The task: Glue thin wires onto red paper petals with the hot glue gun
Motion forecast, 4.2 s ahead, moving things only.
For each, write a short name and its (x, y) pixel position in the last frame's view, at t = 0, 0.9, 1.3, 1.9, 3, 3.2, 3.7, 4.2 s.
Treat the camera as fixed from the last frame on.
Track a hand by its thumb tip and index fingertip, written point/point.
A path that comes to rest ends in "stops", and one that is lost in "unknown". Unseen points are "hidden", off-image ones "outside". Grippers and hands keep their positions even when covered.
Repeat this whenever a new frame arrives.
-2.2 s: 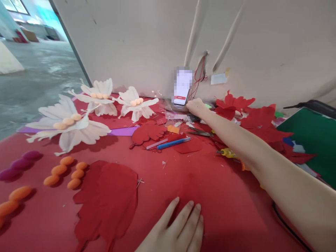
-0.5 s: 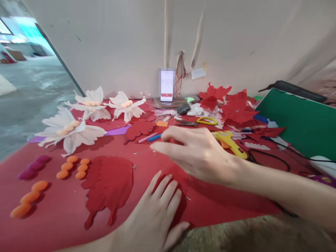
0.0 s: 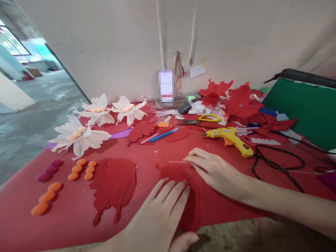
thin silver wire: (185, 162) (178, 173) (182, 173) (189, 175) (188, 161) (186, 158) (171, 130) (170, 124)
left hand: (193, 232)/(188, 189) (159, 209)/(165, 185) (162, 213)/(166, 183) (159, 212)/(168, 183) (181, 161)/(181, 167) (180, 159)/(181, 165) (162, 136)/(161, 138) (163, 135)/(161, 138)
right hand: (196, 164)/(184, 168) (184, 172)/(179, 179) (189, 172)/(183, 177) (198, 173)/(198, 179) (192, 160)/(187, 164) (190, 158)/(187, 164) (199, 118)/(206, 124) unknown

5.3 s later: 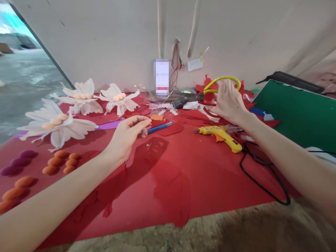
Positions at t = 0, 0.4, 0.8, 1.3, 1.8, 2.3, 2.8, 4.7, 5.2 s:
scissors with red and yellow handles: (206, 94) (201, 106) (193, 123) (192, 133) (190, 140) (194, 144) (194, 144) hidden hidden
thin silver wire: (160, 107) (146, 95) (147, 101) (154, 109) (151, 108) (156, 115) (157, 117) (165, 120) (169, 129)
left hand: (151, 122)/(150, 124) (140, 114)/(140, 116) (143, 117)/(141, 120) (148, 123)/(147, 124) (145, 122)/(145, 122) (150, 127)/(148, 127) (151, 128)/(149, 129) (158, 132)/(159, 135) (167, 135)/(167, 140)

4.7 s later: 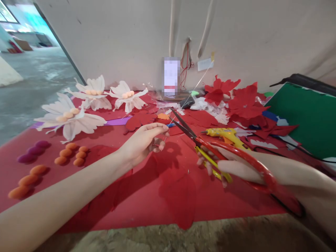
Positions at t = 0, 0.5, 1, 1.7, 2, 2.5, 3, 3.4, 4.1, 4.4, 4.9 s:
scissors with red and yellow handles: hidden hidden (198, 151) (205, 131) (223, 116) (210, 120) stops
thin silver wire: (174, 119) (178, 128) (178, 130) (177, 135) (172, 130) (175, 131) (173, 140) (174, 141) (175, 147) (182, 152) (190, 160)
left hand: (166, 130)/(167, 133) (176, 134)/(176, 139) (175, 135)/(175, 139) (174, 135)/(170, 143) (169, 131)/(168, 137) (175, 135)/(171, 142) (178, 142)/(176, 148) (178, 144)/(176, 149) (177, 146)/(178, 142) (181, 152)/(179, 148) (171, 169)/(166, 158)

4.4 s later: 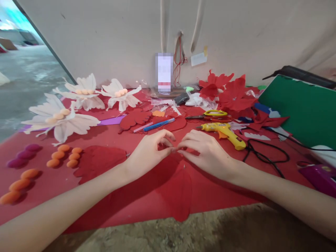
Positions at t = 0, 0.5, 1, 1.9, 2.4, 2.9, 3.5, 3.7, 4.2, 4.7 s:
thin silver wire: (176, 148) (185, 156) (183, 153) (185, 159) (188, 162) (184, 173) (187, 178) (186, 177) stops
thin red paper petal: (174, 188) (174, 188) (177, 191) (177, 190) (176, 178) stops
left hand: (175, 148)/(173, 144) (167, 166)/(162, 155) (171, 165)/(175, 163) (174, 167)/(178, 175) (168, 172)/(170, 179) stops
right hand: (180, 150)/(179, 151) (195, 152)/(195, 156) (196, 158)/(186, 157) (198, 168)/(185, 170) (192, 178)/(181, 176) (183, 190)/(184, 155) (190, 193)/(183, 158) (187, 193)/(183, 158) (181, 195)/(181, 157) (194, 174)/(189, 166)

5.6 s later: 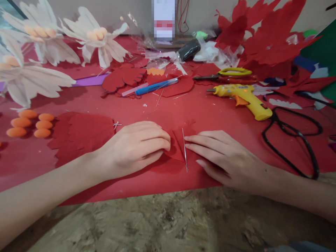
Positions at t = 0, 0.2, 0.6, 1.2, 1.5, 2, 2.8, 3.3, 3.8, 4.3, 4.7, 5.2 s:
yellow hot glue gun: (243, 96) (243, 96) (243, 96) (243, 96) (243, 96) (243, 96) (243, 96) (241, 95) (245, 91) (250, 86) (227, 117) (225, 119)
thin red paper petal: (177, 151) (177, 151) (177, 151) (177, 152) (177, 151) (175, 151) (174, 157) (174, 157) (175, 157) stops
left hand: (164, 148)/(169, 152) (164, 148)/(169, 151) (163, 147)/(170, 152) (164, 147)/(169, 152) (164, 147)/(169, 152) (173, 158)/(178, 143) (185, 176)/(183, 138) (186, 176)/(184, 143) (185, 175)/(183, 143) (184, 174)/(182, 132) (186, 178)/(182, 137) (186, 177)/(175, 153)
right hand: (201, 159)/(182, 149) (201, 159)/(182, 148) (192, 175)/(183, 154) (184, 170)/(181, 147) (183, 168)/(181, 146) (200, 169)/(188, 147) (198, 166)/(183, 158) (249, 107)/(251, 97) unknown

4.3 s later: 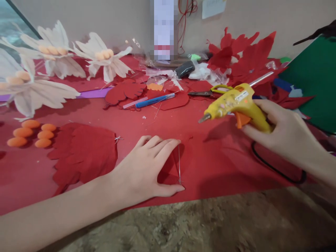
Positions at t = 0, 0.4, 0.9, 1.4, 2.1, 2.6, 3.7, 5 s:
yellow hot glue gun: (237, 104) (217, 131) (215, 133) (216, 132) (219, 123) (218, 121) (217, 128) (218, 122)
left hand: (180, 185)/(178, 144) (182, 189)/(178, 149) (182, 188)/(171, 164) (182, 188)/(171, 164) (184, 190)/(172, 164) (183, 191)/(170, 166) stops
right hand: (239, 123)/(241, 108) (216, 148)/(220, 126) (216, 147)/(218, 127) (219, 145)/(222, 130) (216, 138)/(223, 123) (218, 136)/(223, 120) (216, 148)/(225, 129) (212, 139)/(223, 120)

